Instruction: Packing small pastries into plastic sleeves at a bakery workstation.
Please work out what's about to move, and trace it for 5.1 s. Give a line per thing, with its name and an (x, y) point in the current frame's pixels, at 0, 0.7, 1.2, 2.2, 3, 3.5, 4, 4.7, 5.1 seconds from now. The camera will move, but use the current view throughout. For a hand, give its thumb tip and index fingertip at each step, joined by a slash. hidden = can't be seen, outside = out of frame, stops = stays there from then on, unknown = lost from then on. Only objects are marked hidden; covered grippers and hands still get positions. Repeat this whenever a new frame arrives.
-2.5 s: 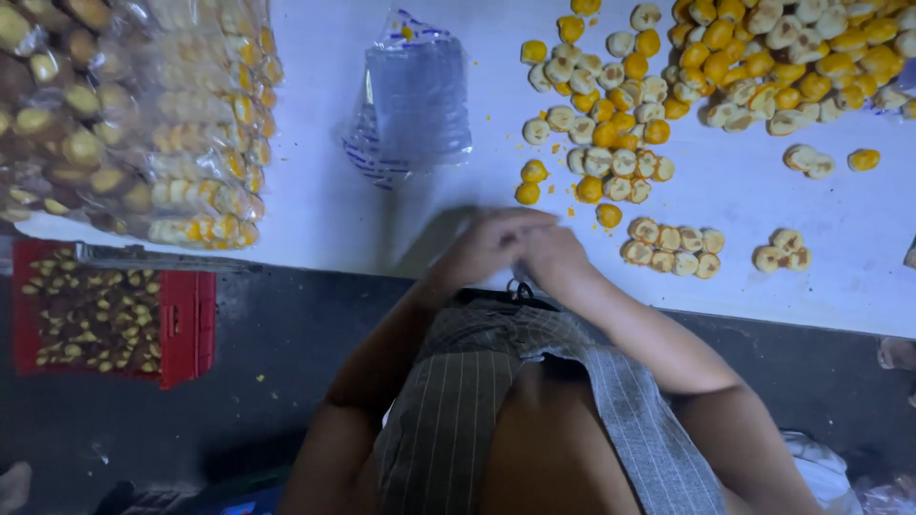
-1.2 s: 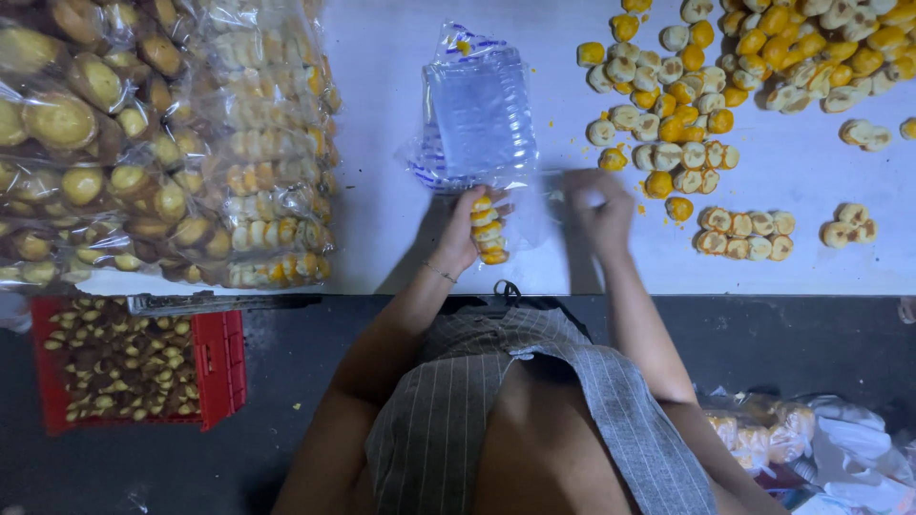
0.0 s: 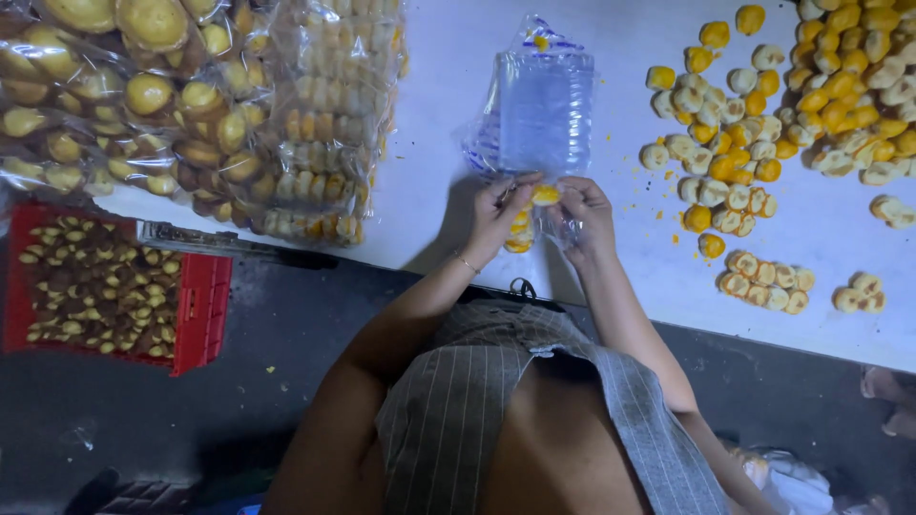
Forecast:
clear plastic sleeve with pastries: (530, 226) (537, 220) (547, 221) (520, 225) outside hidden hidden hidden hidden
clear plastic sleeve with pastries: hidden hidden hidden hidden hidden hidden (604, 241) (651, 275) (658, 273)
round yellow pastry: (545, 195) (575, 188) (564, 183) hidden hidden hidden hidden hidden hidden
left hand: (535, 185)/(537, 178) (540, 169)/(540, 179) (569, 185)/(568, 161) (512, 186)/(517, 183) (452, 218)/(466, 209) (569, 169)/(558, 151) (605, 240)/(613, 224) (614, 275)/(627, 270) (612, 278)/(633, 267)
right hand: (555, 192)/(560, 188) (569, 205)/(591, 177) (564, 194)/(576, 181) (556, 218)/(569, 214) outside outside (626, 208)/(620, 208) (792, 222)/(810, 206) (792, 246)/(796, 227)

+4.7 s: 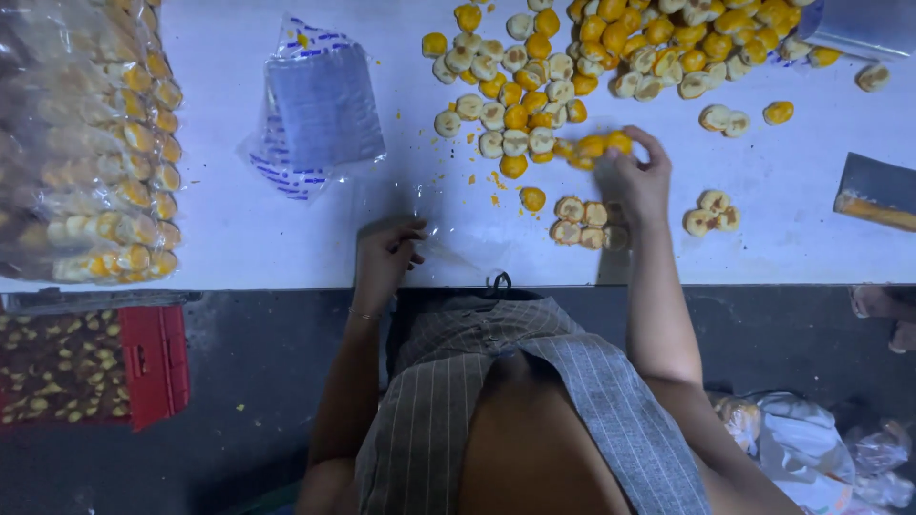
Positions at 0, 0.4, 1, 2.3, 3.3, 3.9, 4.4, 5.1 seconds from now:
clear plastic sleeve with pastries: (451, 236) (461, 233) (461, 235) (434, 230) (465, 230) (491, 240) (490, 258) (462, 236)
stack of small yellow pastries: (603, 146) (622, 151) (589, 102) (483, 125) (532, 202) (547, 149) (510, 187) (450, 247)
left hand: (410, 244)/(425, 236) (412, 247)/(434, 232) (416, 247)/(441, 234) (411, 217)/(433, 206) (432, 201)/(448, 177) (465, 223)/(479, 200) (514, 219)/(525, 186) (436, 204)/(449, 209)
right hand: (612, 152)/(628, 132) (636, 177)/(633, 156) (576, 117)/(599, 84) (477, 145)/(485, 111) (525, 228)/(537, 180) (535, 169)/(554, 139) (515, 211)/(505, 184) (534, 213)/(541, 191)

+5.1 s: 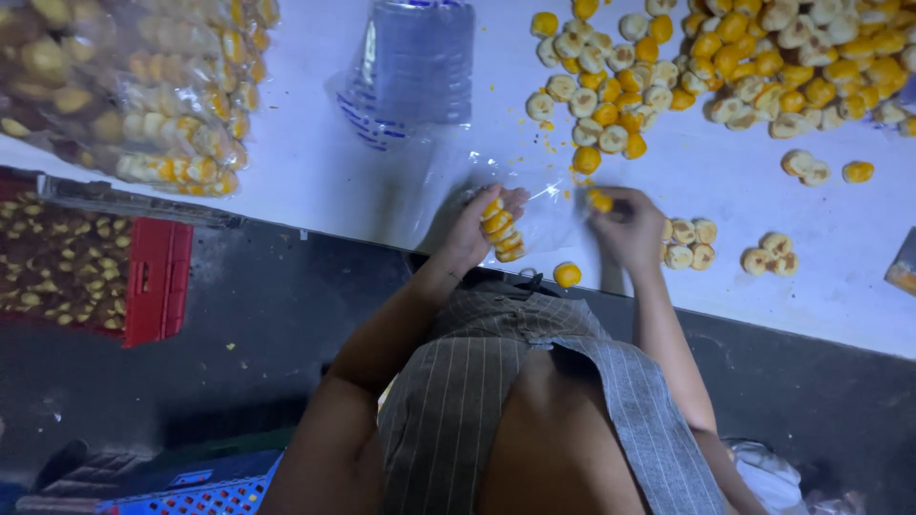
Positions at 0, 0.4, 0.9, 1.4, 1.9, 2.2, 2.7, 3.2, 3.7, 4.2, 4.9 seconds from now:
clear plastic sleeve with pastries: (515, 222) (448, 191) (388, 62) hidden hidden hidden hidden hidden hidden hidden hidden
clear plastic sleeve with pastries: hidden hidden (463, 208) (463, 208) (468, 196) (497, 256) (483, 268) (475, 267) (483, 240) (476, 229) (497, 227)
stack of small yellow pastries: (501, 230) (452, 202) (388, 62) hidden hidden hidden hidden hidden hidden hidden hidden
round yellow pastry: (600, 200) (432, 151) hidden hidden hidden hidden hidden hidden hidden hidden hidden
stack of small yellow pastries: hidden hidden hidden hidden hidden hidden hidden (626, 145) (582, 126) (557, 114) (508, 206)
left hand: (496, 185)/(508, 193) (456, 147)/(457, 160) (359, 17)/(366, 38) unknown
right hand: (591, 215)/(604, 194) (458, 183)/(452, 154) (447, 155)/(453, 88) (526, 234)/(542, 203) (459, 236)/(465, 205) (510, 210)/(505, 207) (566, 164)/(578, 155) (628, 155)/(629, 145) (575, 140)/(606, 122) (557, 143)/(564, 105) (511, 222)/(498, 187)

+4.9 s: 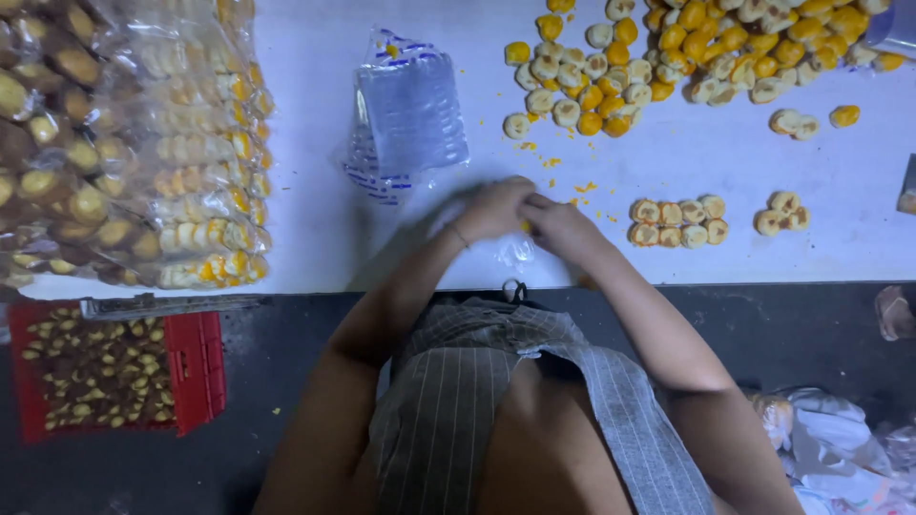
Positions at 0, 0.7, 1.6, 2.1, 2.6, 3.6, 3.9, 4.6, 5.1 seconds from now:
clear plastic sleeve with pastries: (515, 243) (523, 214) (494, 217) (318, 42) hidden hidden hidden hidden hidden
clear plastic sleeve: hidden hidden hidden hidden hidden (534, 236) (488, 190) (471, 233) (494, 224)
stack of small yellow pastries: (525, 225) (516, 236) (488, 226) (301, 42) hidden hidden hidden hidden hidden
stack of small yellow pastries: hidden hidden hidden hidden hidden hidden (606, 110) (593, 77) (542, 80)
left hand: (525, 212)/(540, 198) (497, 208)/(500, 210) (490, 198)/(485, 183) (398, 142)/(398, 132) (418, 108)/(406, 97) (494, 234)/(491, 240) (459, 200)/(463, 191) (441, 237)/(466, 222) (481, 188)/(493, 179)
right hand: (532, 238)/(512, 209) (611, 127)/(611, 108) (510, 225)/(485, 202) (478, 182)/(470, 131) (518, 216)/(520, 183) (551, 182)/(547, 180) (599, 121)/(606, 102) (575, 90)/(604, 61) (528, 97)/(555, 61)

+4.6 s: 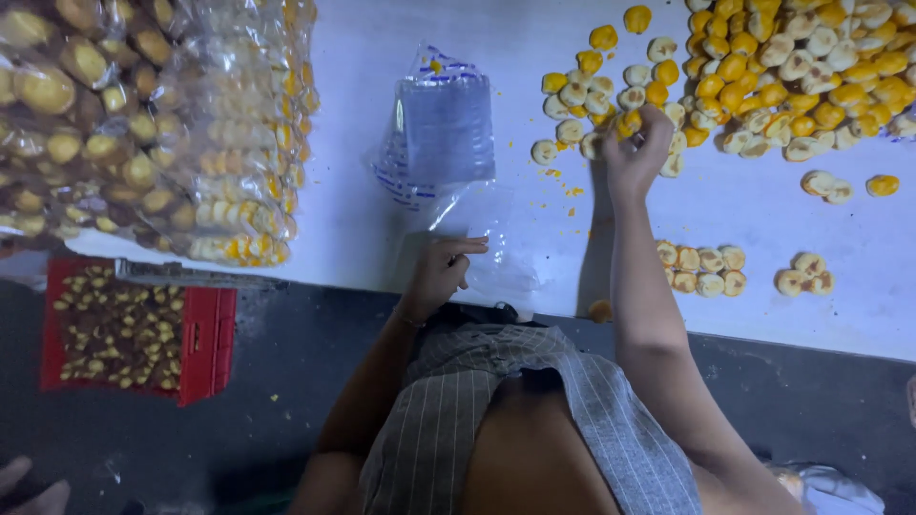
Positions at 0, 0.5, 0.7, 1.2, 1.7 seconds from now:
clear plastic sleeve: (490, 257) (513, 251) (523, 253) (550, 251) (530, 240)
stack of small yellow pastries: (627, 124) (577, 122) (539, 184) (526, 224) (513, 263)
left hand: (461, 257)/(486, 246) (505, 216)/(518, 209) (520, 218)/(529, 206) (533, 223)/(545, 208) (497, 220)/(504, 222)
right hand: (608, 134)/(640, 111) (562, 136)/(592, 106) (535, 214)/(553, 166) (566, 275)/(556, 249) (612, 138)/(623, 131)

